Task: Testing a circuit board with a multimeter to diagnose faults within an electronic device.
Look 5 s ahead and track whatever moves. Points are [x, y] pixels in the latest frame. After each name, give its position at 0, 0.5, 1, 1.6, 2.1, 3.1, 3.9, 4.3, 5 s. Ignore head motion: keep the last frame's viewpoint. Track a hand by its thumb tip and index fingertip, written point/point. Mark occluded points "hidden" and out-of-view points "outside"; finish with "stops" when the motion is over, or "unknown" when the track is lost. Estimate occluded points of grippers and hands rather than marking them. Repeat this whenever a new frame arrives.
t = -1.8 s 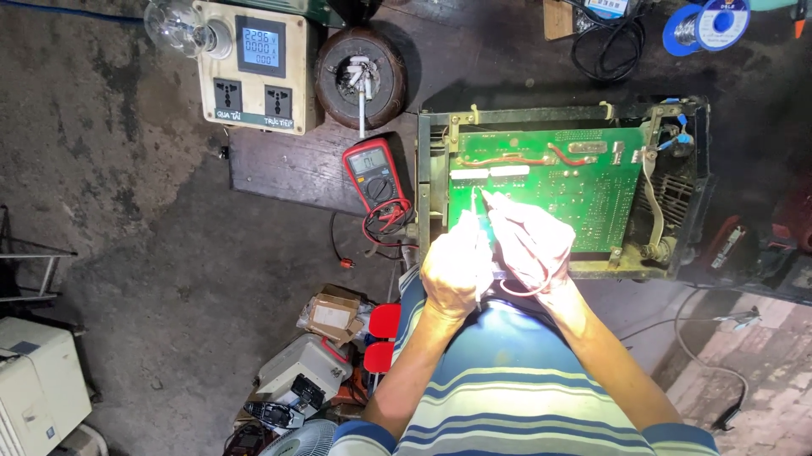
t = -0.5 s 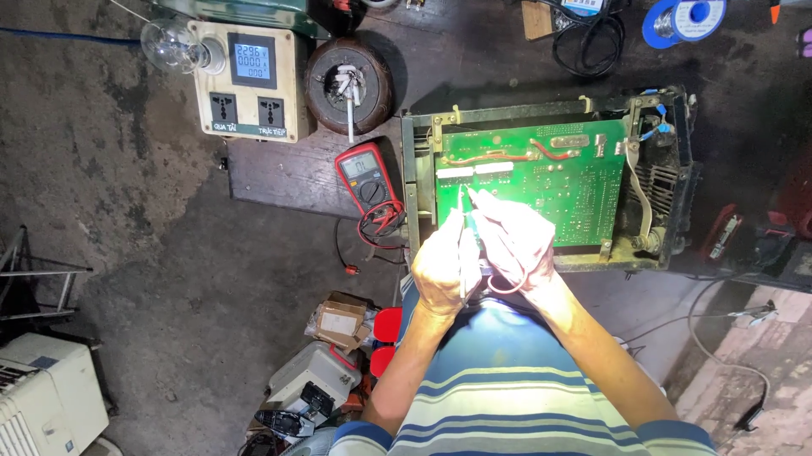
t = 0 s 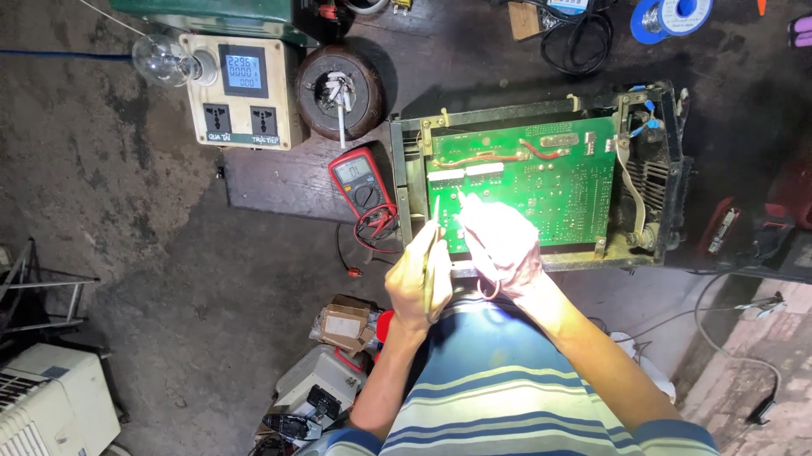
black multimeter probe: [431, 246] [430, 241] [435, 236] [435, 233] [442, 235] [430, 215] [432, 215] [447, 212] [421, 225]
left hand: [441, 247]/[439, 230] [451, 229]/[453, 211] [456, 226]/[457, 208] [463, 221]/[461, 202] [458, 216]/[460, 201] [450, 201]/[458, 195] [447, 202]/[456, 194] [459, 199]/[464, 192] [442, 217]/[451, 202]

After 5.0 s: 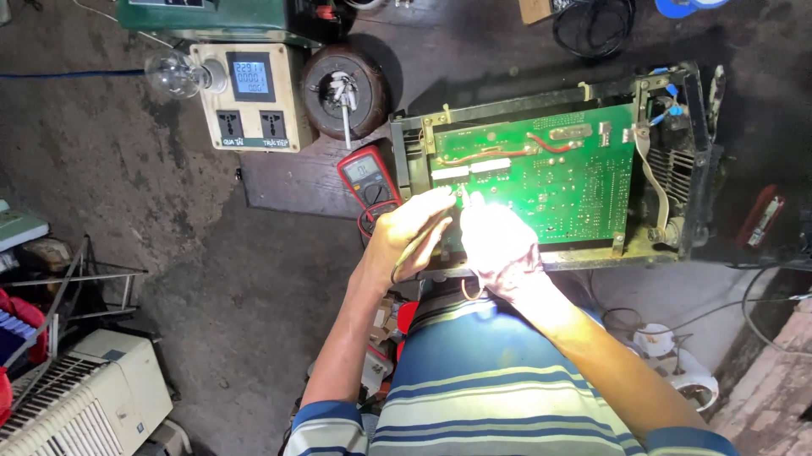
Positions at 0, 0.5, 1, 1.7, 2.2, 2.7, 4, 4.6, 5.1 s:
black multimeter probe: [425, 229] [426, 222] [424, 210] [433, 200] [402, 202] [390, 222] [392, 225] [394, 226] [405, 215]
red multimeter probe: [471, 225] [473, 226] [471, 226] [467, 233] [459, 235] [453, 229] stops
left hand: [446, 221]/[455, 205] [448, 210]/[461, 200] [449, 202]/[457, 196] [452, 197]/[457, 201] [434, 200]/[439, 190] [423, 208]/[423, 196] [422, 209]/[422, 197] [423, 211]/[426, 203] [426, 204]/[435, 202]
right hand: [462, 218]/[462, 206] [464, 218]/[465, 208] [461, 225]/[457, 212] [449, 243]/[436, 228] [458, 236]/[443, 218] [456, 234]/[445, 214] [460, 238]/[448, 219] [457, 237]/[446, 217] [455, 233]/[441, 217]

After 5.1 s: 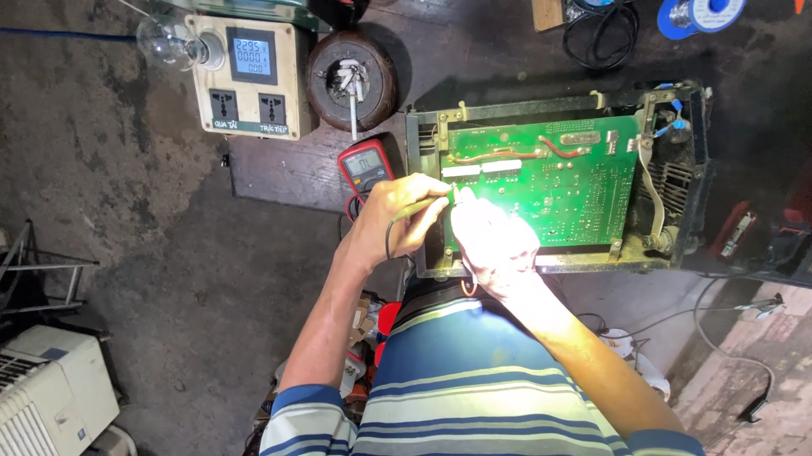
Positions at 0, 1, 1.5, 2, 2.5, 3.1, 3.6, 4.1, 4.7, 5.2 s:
black multimeter probe: [419, 206] [431, 170] [430, 168] [434, 166] [436, 167] [435, 164] [438, 163] [440, 168] stops
left hand: [442, 196]/[451, 194] [443, 183]/[449, 187] [444, 181]/[450, 186] [449, 179]/[450, 185] [450, 178]/[449, 185] [451, 176]/[450, 182] [452, 177]/[451, 182] [445, 181]/[451, 186] stops

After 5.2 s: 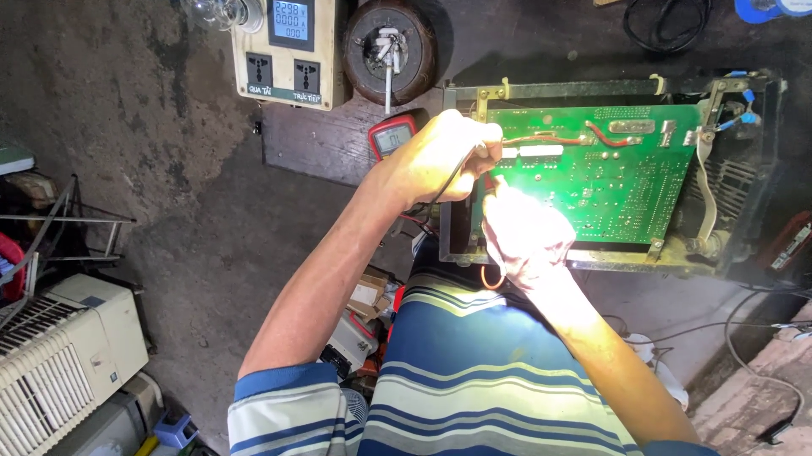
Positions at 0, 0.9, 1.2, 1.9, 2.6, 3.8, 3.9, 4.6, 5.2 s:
black multimeter probe: [482, 151] [462, 239] [462, 238] [464, 237] [467, 237] [466, 239] [467, 239] [480, 245] [487, 236]
red multimeter probe: [492, 203] [496, 228] [495, 228] [496, 225] [496, 225] [494, 225] [494, 225] [516, 232] [518, 225]
left hand: [479, 171]/[494, 177] [479, 215]/[482, 203] [482, 215]/[484, 203] [481, 214]/[484, 201] [477, 215]/[484, 203] [475, 213]/[483, 202] [476, 214]/[483, 201] [495, 225]/[502, 209] [500, 219]/[510, 203]
right hand: [489, 218]/[483, 208] [495, 213]/[491, 203] [495, 212]/[492, 204] [496, 212]/[493, 205] [491, 217]/[489, 210] [490, 218]/[488, 215] [489, 219]/[488, 215] [503, 222]/[502, 219] [509, 211]/[510, 209]

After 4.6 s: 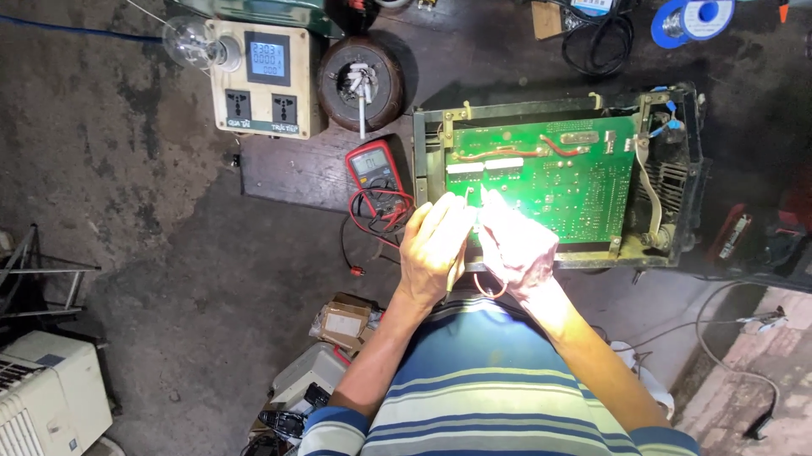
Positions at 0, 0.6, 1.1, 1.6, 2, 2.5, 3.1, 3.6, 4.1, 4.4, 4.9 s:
black multimeter probe: [457, 247] [463, 239] [464, 240] [465, 241] [462, 242] [465, 242] [505, 243] stops
red multimeter probe: [488, 232] [490, 225] [492, 226] [491, 223] [490, 224] [495, 228] [541, 230] [533, 228] stops
left hand: [468, 227]/[474, 212] [473, 223]/[480, 206] [475, 222]/[482, 208] [475, 219]/[480, 206] [474, 221]/[480, 207] [476, 221]/[484, 208] [511, 231]/[516, 205] [512, 233]/[514, 205] [509, 233]/[514, 209] stops
right hand: [475, 223]/[474, 221] [480, 213]/[481, 211] [479, 212]/[480, 211] [478, 218]/[479, 217] [478, 219]/[480, 220] [486, 213]/[488, 213] [529, 215]/[529, 213] [529, 210]/[529, 207] [525, 211]/[527, 209] stops

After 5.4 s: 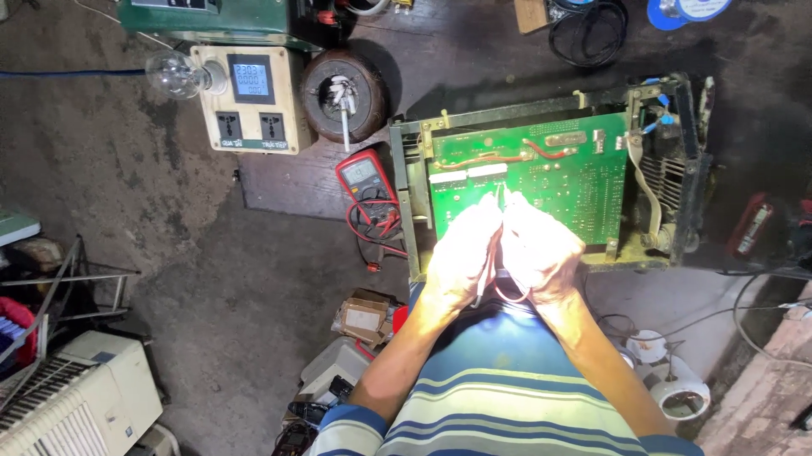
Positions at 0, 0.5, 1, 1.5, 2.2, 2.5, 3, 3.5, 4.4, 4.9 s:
red multimeter probe: [513, 233] [516, 231] [518, 231] [506, 234] [501, 232] [500, 229] [509, 225] [530, 214] [531, 193] [532, 185]
left hand: [496, 241]/[499, 220] [500, 240]/[505, 218] [497, 234]/[505, 217] [487, 236]/[487, 219] [486, 231]/[484, 213] [485, 230]/[483, 214] [467, 232]/[465, 219] [480, 233]/[480, 222] stops
right hand: [504, 218]/[509, 217] [500, 222]/[506, 221] [501, 221]/[508, 220] [504, 215]/[511, 215] [504, 207]/[509, 206] [501, 209]/[505, 207] [494, 217]/[499, 212] [500, 201]/[507, 197] [492, 183]/[505, 185] [499, 180]/[509, 186]

